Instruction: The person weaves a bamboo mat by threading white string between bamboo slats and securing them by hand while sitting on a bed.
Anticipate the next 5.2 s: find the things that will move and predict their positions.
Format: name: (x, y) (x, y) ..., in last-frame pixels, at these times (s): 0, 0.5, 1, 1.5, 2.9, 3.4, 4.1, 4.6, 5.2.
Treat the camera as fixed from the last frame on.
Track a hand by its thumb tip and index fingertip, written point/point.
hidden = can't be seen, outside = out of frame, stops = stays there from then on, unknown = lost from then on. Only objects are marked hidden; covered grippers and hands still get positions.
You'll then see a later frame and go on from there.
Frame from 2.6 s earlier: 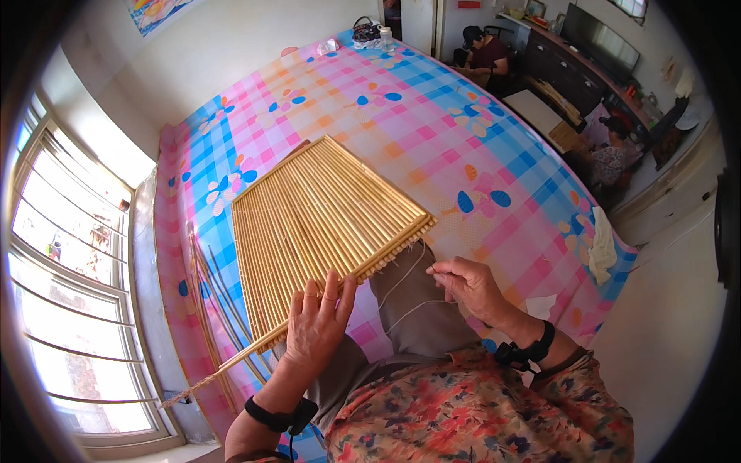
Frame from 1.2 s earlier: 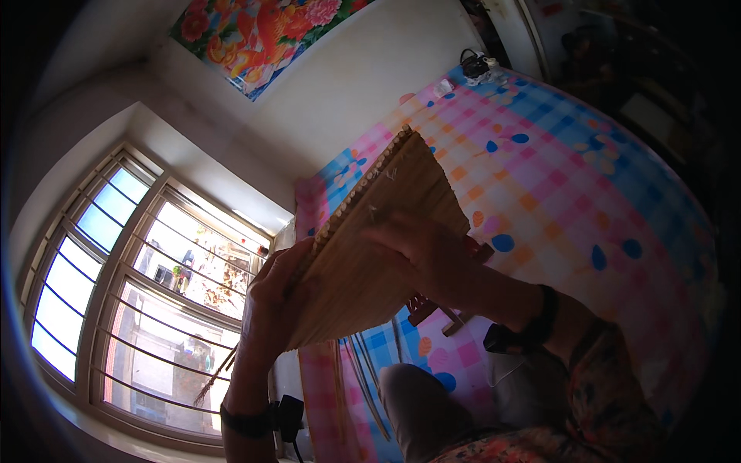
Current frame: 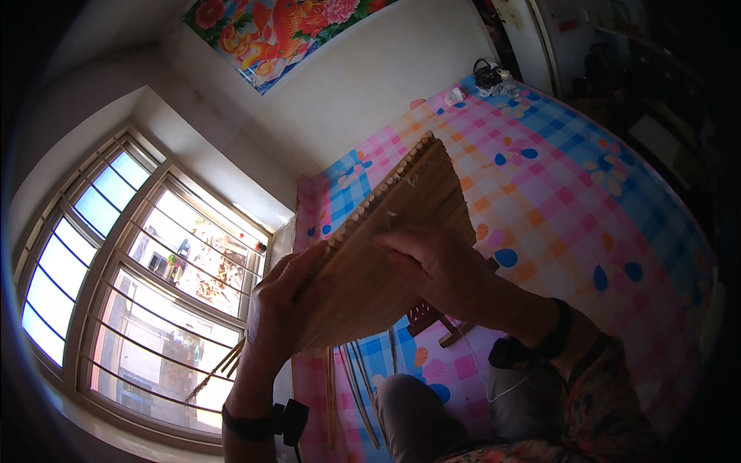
bamboo slat mat: (382, 249) (385, 252) (386, 252) (383, 270) (422, 302) (419, 314) (417, 318) (414, 317) (409, 314)
white string: hidden (511, 390) (508, 390) (478, 351) (497, 394) stops
left hand: (321, 285)/(319, 245) (323, 289)/(321, 249) (325, 291)/(323, 251) (339, 307)/(333, 268) (393, 368)/(389, 331) (396, 381)/(397, 351) (400, 381)/(398, 355) (395, 381)/(395, 355) (396, 374)/(393, 344)

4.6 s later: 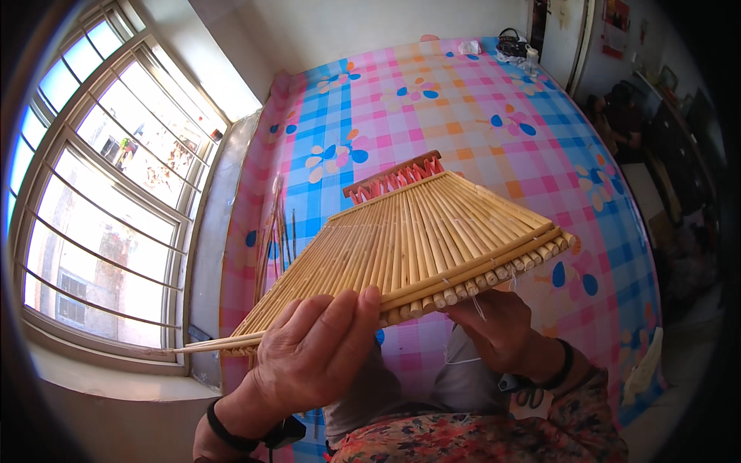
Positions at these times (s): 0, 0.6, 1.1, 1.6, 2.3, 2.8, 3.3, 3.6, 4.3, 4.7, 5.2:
bamboo slat mat: (402, 245) (395, 240) (397, 242) (396, 244) (382, 256) (389, 264) (384, 267) (381, 266) (379, 258) (374, 269) (385, 283)
white string: (463, 360) (463, 362) (462, 363) (461, 363) (448, 366) (458, 365) (457, 364) (456, 366) (459, 369) (460, 372) (461, 377)
left hand: (357, 323)/(370, 291) (358, 314)/(369, 276) (368, 317)/(372, 281) (360, 324)/(366, 291) (352, 334)/(352, 302) (364, 343)/(365, 313) (358, 349)/(361, 323) (349, 342)/(352, 317) (353, 333)/(342, 298) (364, 339)/(358, 306) (376, 348)/(372, 318)
right hand: (464, 322)/(435, 292) (455, 305)/(434, 289) (454, 309)/(435, 290) (446, 315)/(429, 297) (438, 327)/(421, 311) (447, 335)/(435, 321) (442, 337)/(433, 336) (438, 332)/(422, 321) (419, 330)/(404, 319) (438, 346)/(425, 332) (455, 338)/(446, 325)

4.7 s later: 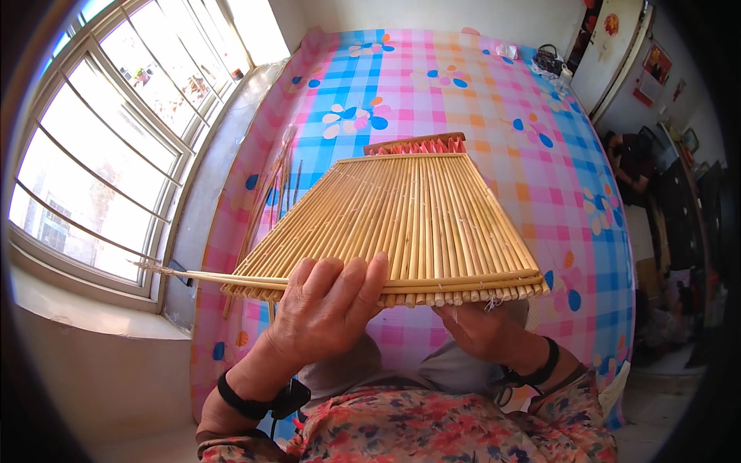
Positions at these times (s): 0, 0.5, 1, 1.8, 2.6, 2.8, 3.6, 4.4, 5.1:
bamboo slat mat: (399, 220) (411, 234) (417, 224) (432, 204) (426, 196) (428, 193) (425, 233) (424, 231) (418, 231)
left hand: (371, 292)/(377, 254) (384, 302)/(391, 267) (384, 286)/(393, 245) (387, 261)/(385, 211) (397, 258)/(396, 211) (395, 261)/(395, 215) (414, 295)/(427, 254) (417, 294)/(424, 258) (401, 288)/(406, 249)
right hand: (438, 316)/(430, 298) (457, 311)/(454, 293) (443, 301)/(444, 285) (474, 273)/(483, 263) (458, 269)/(473, 266) (459, 268)/(473, 266) (481, 297)/(482, 292) (474, 295)/(478, 292) (468, 291)/(466, 281)

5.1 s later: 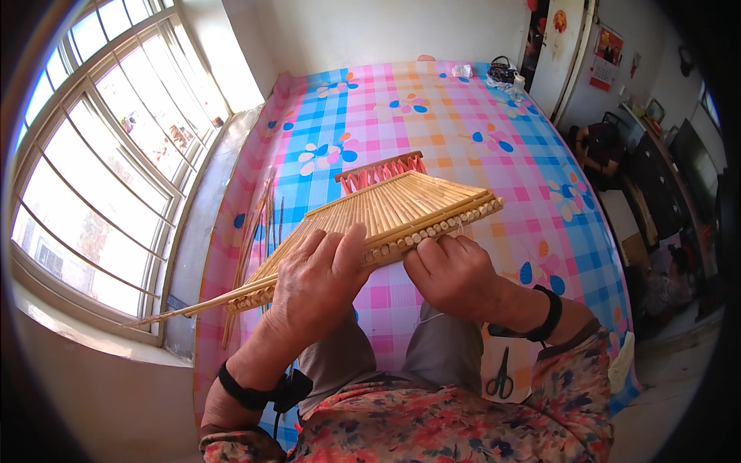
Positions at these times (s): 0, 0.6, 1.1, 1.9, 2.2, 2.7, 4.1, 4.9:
bamboo slat mat: (373, 218) (378, 229) (368, 215) (368, 222) (355, 240) (330, 268) (334, 211) (348, 217)
white string: (428, 318) (430, 315) (421, 318) (420, 319) (392, 319) hidden (382, 315) (401, 310)
left hand: (368, 269)/(364, 230) (380, 281)/(379, 245) (360, 269)/(358, 236) (353, 283)/(342, 246) (344, 317)/(331, 285) (284, 343)/(309, 343) (316, 278)/(303, 234) (328, 280)/(312, 242)
right hand: (428, 268)/(423, 258) (437, 278)/(431, 267) (422, 268)/(422, 265) (410, 284)/(406, 267) (396, 303)/(386, 294) (392, 323)/(378, 308) (368, 259)/(374, 258) (426, 261)/(422, 250)

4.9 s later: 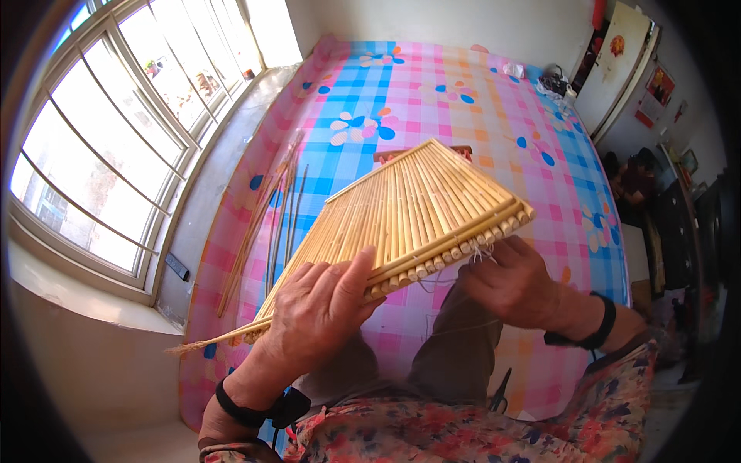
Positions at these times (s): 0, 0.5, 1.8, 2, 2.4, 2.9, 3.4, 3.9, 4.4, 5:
bamboo slat mat: (399, 214) (398, 203) (399, 219) (398, 257) (397, 288) (388, 299) (427, 286) (387, 252) (390, 243) (442, 170)
white string: (438, 330) (443, 332) (479, 335) (477, 344) (469, 390) (468, 379) (465, 365) (443, 338) (469, 322) (516, 267)
long metal needle: hidden hidden (512, 243) (457, 296) (459, 353) (480, 307) (505, 229) (458, 228) (447, 194) (503, 56)
left hand: (360, 284)/(353, 240) (352, 287)/(348, 239) (380, 300)/(392, 253) (401, 331)/(429, 295) (400, 382)/(424, 359) (346, 387)/(361, 375) (376, 338)/(396, 309) (356, 349)/(371, 309) (351, 313)/(369, 284) (367, 192)/(404, 140)
right hand: (475, 279)/(475, 267) (412, 267)/(396, 256) (505, 263)/(516, 255) (493, 287)/(498, 277) (490, 360)/(491, 349) (451, 399)/(448, 393) (540, 266)/(550, 256) (505, 262)/(502, 235) (497, 230)/(501, 204) (544, 111)/(552, 97)

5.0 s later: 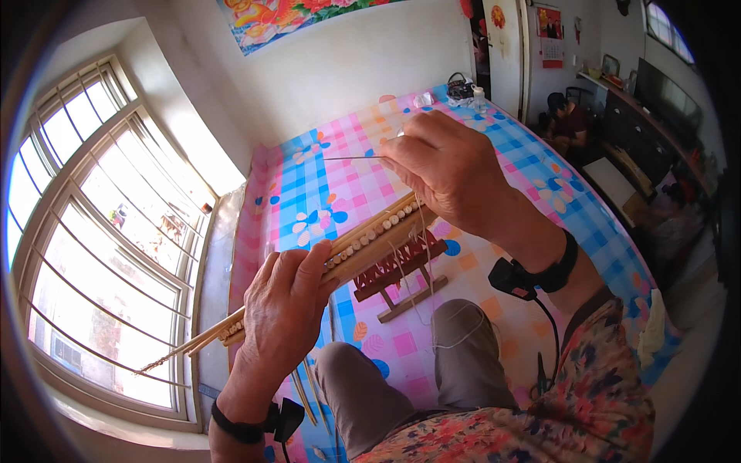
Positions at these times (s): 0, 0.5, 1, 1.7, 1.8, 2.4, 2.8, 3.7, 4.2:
bamboo slat mat: (359, 249) (345, 211) (337, 203) (341, 200) (340, 202) stops
white string: (431, 289) (403, 234) (372, 235) (381, 209) (377, 219) (378, 221) stops
long metal needle: (353, 157) (389, 192) hidden hidden hidden hidden hidden hidden hidden
left hand: (319, 285)/(323, 244) (296, 224)/(293, 192) (294, 212)/(288, 184) (294, 206)/(288, 177) (293, 206)/(288, 177) unknown
right hand: (401, 174)/(398, 163) (390, 201)/(388, 189) (355, 198)/(358, 195) (393, 163)/(398, 159) (386, 177)/(390, 167) (376, 196)/(362, 176) stops

